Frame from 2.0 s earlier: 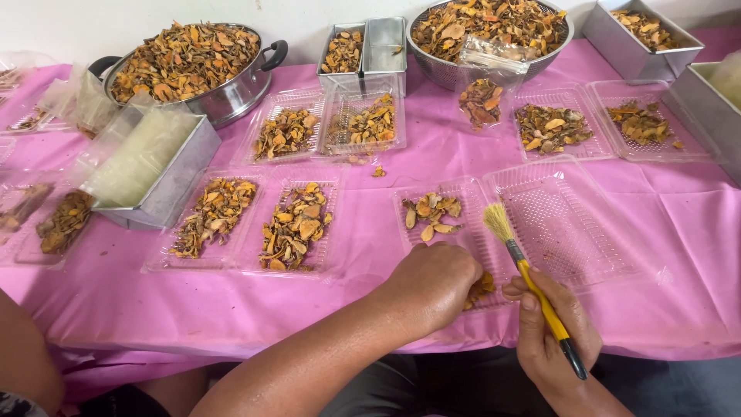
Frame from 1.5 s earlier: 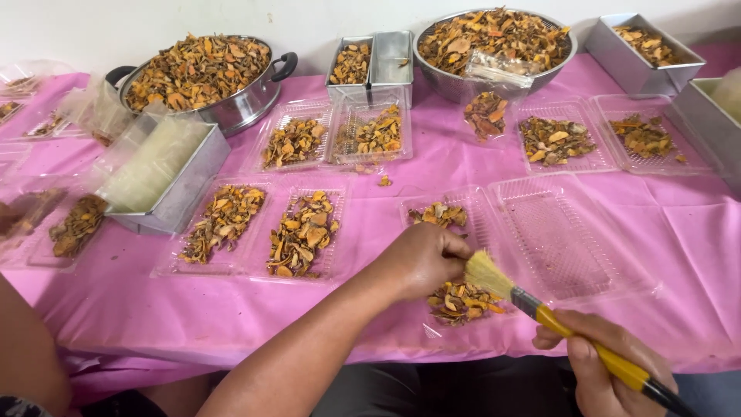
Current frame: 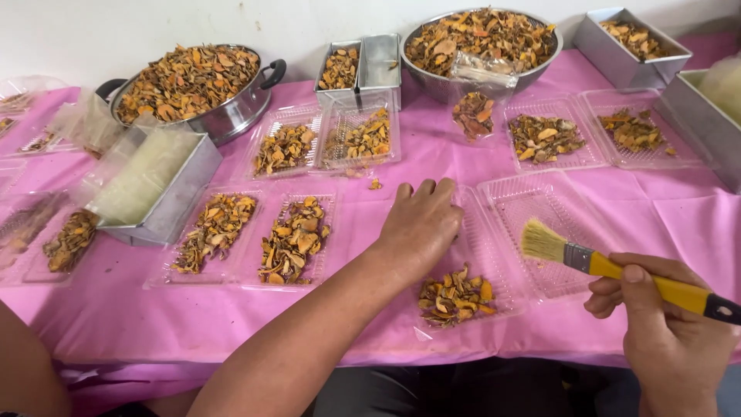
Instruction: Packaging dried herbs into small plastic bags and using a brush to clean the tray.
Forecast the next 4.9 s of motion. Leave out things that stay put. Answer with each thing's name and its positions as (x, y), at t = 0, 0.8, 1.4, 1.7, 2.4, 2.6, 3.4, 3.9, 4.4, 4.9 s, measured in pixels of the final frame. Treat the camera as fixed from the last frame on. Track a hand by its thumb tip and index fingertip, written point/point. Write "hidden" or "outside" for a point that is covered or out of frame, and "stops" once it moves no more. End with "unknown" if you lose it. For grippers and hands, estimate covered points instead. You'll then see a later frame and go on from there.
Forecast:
yellow-handled paintbrush: (609, 268) (591, 275) (570, 292) (578, 252) (563, 278) (594, 273) (603, 275) (591, 280) (561, 271) (556, 258)
dried herb slice: hidden hidden (465, 249) (474, 262) (467, 241) (437, 205) hidden hidden hidden hidden
dried herb slice: hidden hidden hidden hidden hidden hidden hidden (471, 267) (461, 256) (460, 249)
left hand: (447, 246)/(440, 239) (465, 286)/(466, 278) (465, 258)/(463, 249) (472, 269)/(473, 257) (458, 251)/(463, 238) (436, 212)/(437, 208) (469, 297)/(480, 305) (464, 264)/(484, 266) (458, 256)/(464, 241) (452, 250)/(457, 236)
right hand: (630, 263)/(615, 259) (608, 273)/(591, 263) (584, 283)/(564, 275) (586, 257)/(569, 242) (589, 269)/(560, 261) (610, 267)/(588, 257) (626, 271)/(606, 261) (607, 279)/(589, 267) (576, 274)/(555, 259) (572, 262)/(552, 246)

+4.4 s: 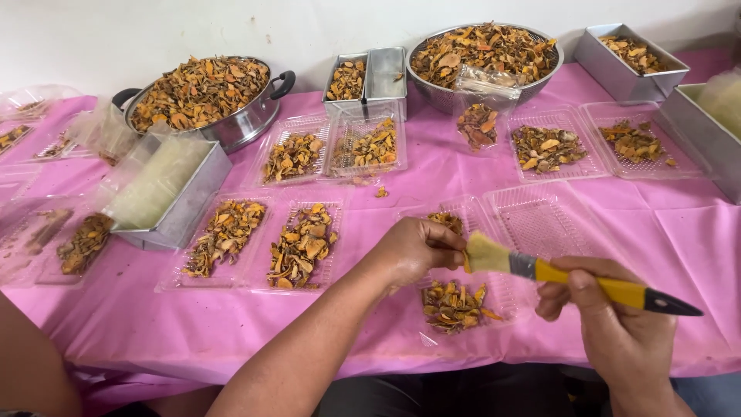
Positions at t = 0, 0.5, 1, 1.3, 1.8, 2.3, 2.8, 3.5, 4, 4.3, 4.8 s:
yellow-handled paintbrush: (564, 276) (559, 263) (601, 254) (605, 261) (595, 271) (558, 299) (583, 292) (581, 294) (593, 299) (591, 299) (583, 300)
left hand: (464, 261)/(469, 246) (458, 255)/(462, 242) (424, 207)/(440, 195) (439, 241)/(440, 251) (428, 293)/(441, 301) (466, 278)/(470, 276) (465, 271)/(467, 264) (412, 229)/(421, 222) (439, 310)/(446, 323) (429, 302)/(447, 308) (421, 298)/(434, 314)
right hand: (579, 278)/(558, 264) (575, 267)/(555, 251) (620, 255)/(602, 241) (625, 261)/(608, 247) (612, 274)/(595, 257) (579, 305)/(559, 284) (596, 297)/(575, 276) (595, 294)/(578, 279) (609, 297)/(591, 282) (606, 296)/(589, 282) (598, 298)/(579, 284)

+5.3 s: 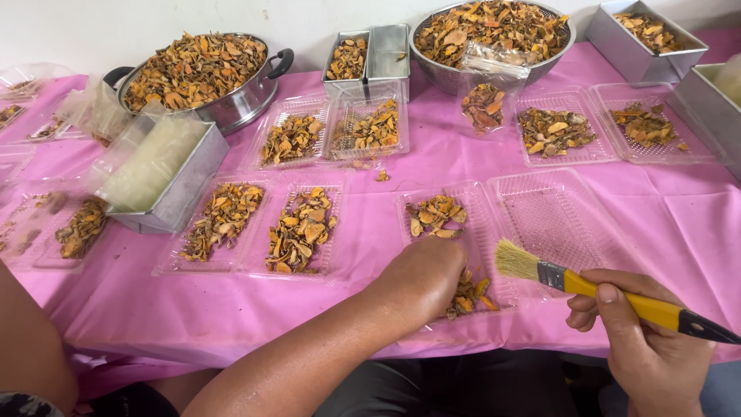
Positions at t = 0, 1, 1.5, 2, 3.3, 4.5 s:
yellow-handled paintbrush: (592, 288) (597, 271) (573, 273) (591, 257) (625, 265) (572, 270)
dried herb slice: hidden (471, 247) (470, 254) (470, 197) hidden hidden
left hand: (433, 276)/(453, 284) (468, 245)/(474, 237) (470, 248)/(477, 242) (461, 198)/(472, 195) (430, 286)/(445, 293) (454, 251)/(465, 259)
right hand: (607, 287)/(589, 272) (620, 271)/(593, 256) (603, 250)/(582, 261) (612, 253)/(593, 253) (654, 261)/(621, 248) (578, 276)/(565, 258)

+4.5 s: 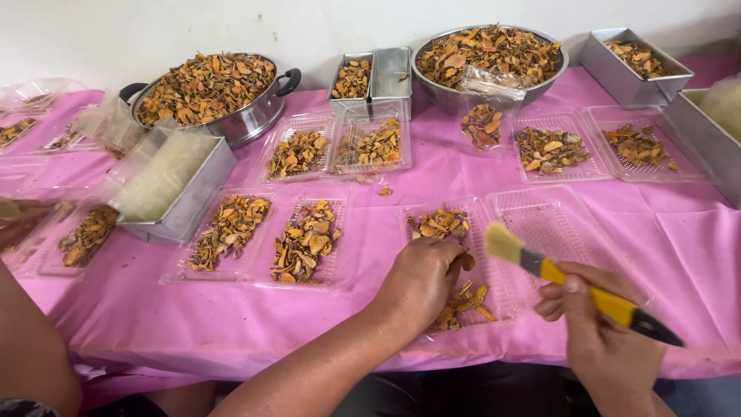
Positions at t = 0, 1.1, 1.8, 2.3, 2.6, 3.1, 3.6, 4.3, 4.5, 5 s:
yellow-handled paintbrush: (567, 279) (579, 280) (565, 277) (575, 280) (589, 283) (578, 286) (562, 302) (568, 308) (571, 294) (622, 288)
dried herb slice: (467, 262) (471, 256) (465, 261) (450, 204) hidden hidden hidden hidden hidden hidden
dried herb slice: hidden hidden hidden hidden hidden hidden (466, 278) (468, 272) (467, 248) hidden
left hand: (455, 261)/(465, 268) (465, 255)/(469, 249) (463, 261)/(465, 252) (438, 210)/(453, 217) (426, 229)/(441, 237) (426, 287)/(433, 302) (465, 285)/(467, 285) (467, 272)/(467, 267) (466, 249)/(466, 245) (441, 226)/(450, 227)
right hand: (573, 284)/(561, 268) (607, 277)/(577, 268) (585, 271)/(568, 266) (589, 274)/(568, 268) (605, 276)/(584, 268) (593, 282)/(574, 271) (579, 300)/(556, 287) (582, 309)/(564, 289) (580, 292)/(567, 280) (638, 286)/(623, 273)

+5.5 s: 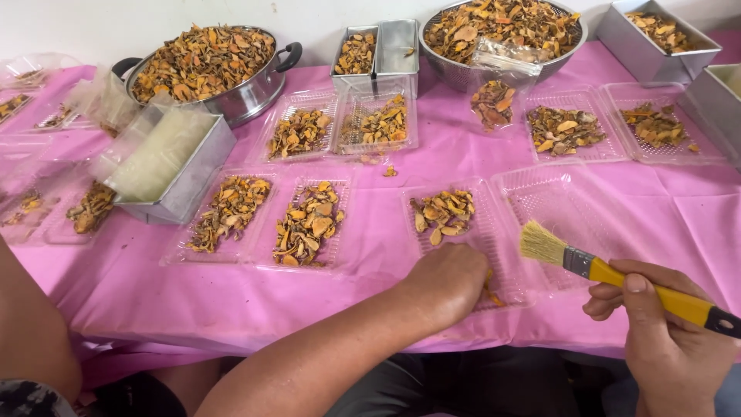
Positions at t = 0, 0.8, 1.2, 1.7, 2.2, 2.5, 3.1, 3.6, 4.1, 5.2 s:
yellow-handled paintbrush: (613, 277) (586, 293) (590, 279) (607, 285) (614, 285) (620, 285) (618, 285) (625, 284) (600, 275) (632, 265)
left hand: (464, 289)/(463, 302) (483, 248)/(483, 245) (488, 246)/(488, 240) (439, 186)/(450, 194) (467, 264)/(465, 278) (464, 281)/(474, 300) (459, 283)/(471, 293) (462, 263)/(468, 270) (486, 261)/(486, 254) (434, 197)/(443, 199)
right hand: (632, 274)/(619, 260) (606, 289)/(583, 276) (618, 276)/(588, 267) (629, 283)/(605, 268) (639, 284)/(618, 267) (645, 283)/(626, 268) (643, 286)/(624, 269) (649, 284)/(628, 267) (625, 273)/(600, 262) (659, 263)/(639, 251)

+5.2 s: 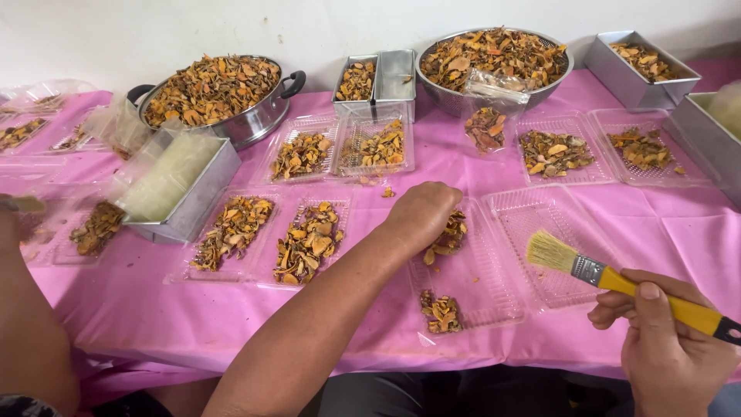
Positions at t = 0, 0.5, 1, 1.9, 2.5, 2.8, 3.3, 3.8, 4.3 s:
yellow-handled paintbrush: (623, 286) (603, 298) (602, 299) (579, 290) (559, 289) (558, 294) (607, 278) (578, 273) (571, 272)
dried herb slice: hidden hidden hidden (470, 269) (457, 265) (459, 258) (466, 207) (481, 231) (487, 229)
left hand: (431, 218)/(440, 221) (432, 315)/(437, 330) (450, 293)/(444, 295) (466, 270)/(468, 250) (466, 264)/(466, 245) (467, 268)/(469, 246) (468, 211)/(467, 192) (475, 236)/(477, 214) (480, 233)/(481, 206)
right hand: (648, 285)/(629, 273) (623, 297)/(605, 282) (621, 299)/(604, 284) (593, 296)/(572, 279) (580, 283)/(560, 273) (583, 291)/(562, 275) (628, 277)/(606, 264) (597, 271)/(579, 265) (591, 266)/(575, 270)

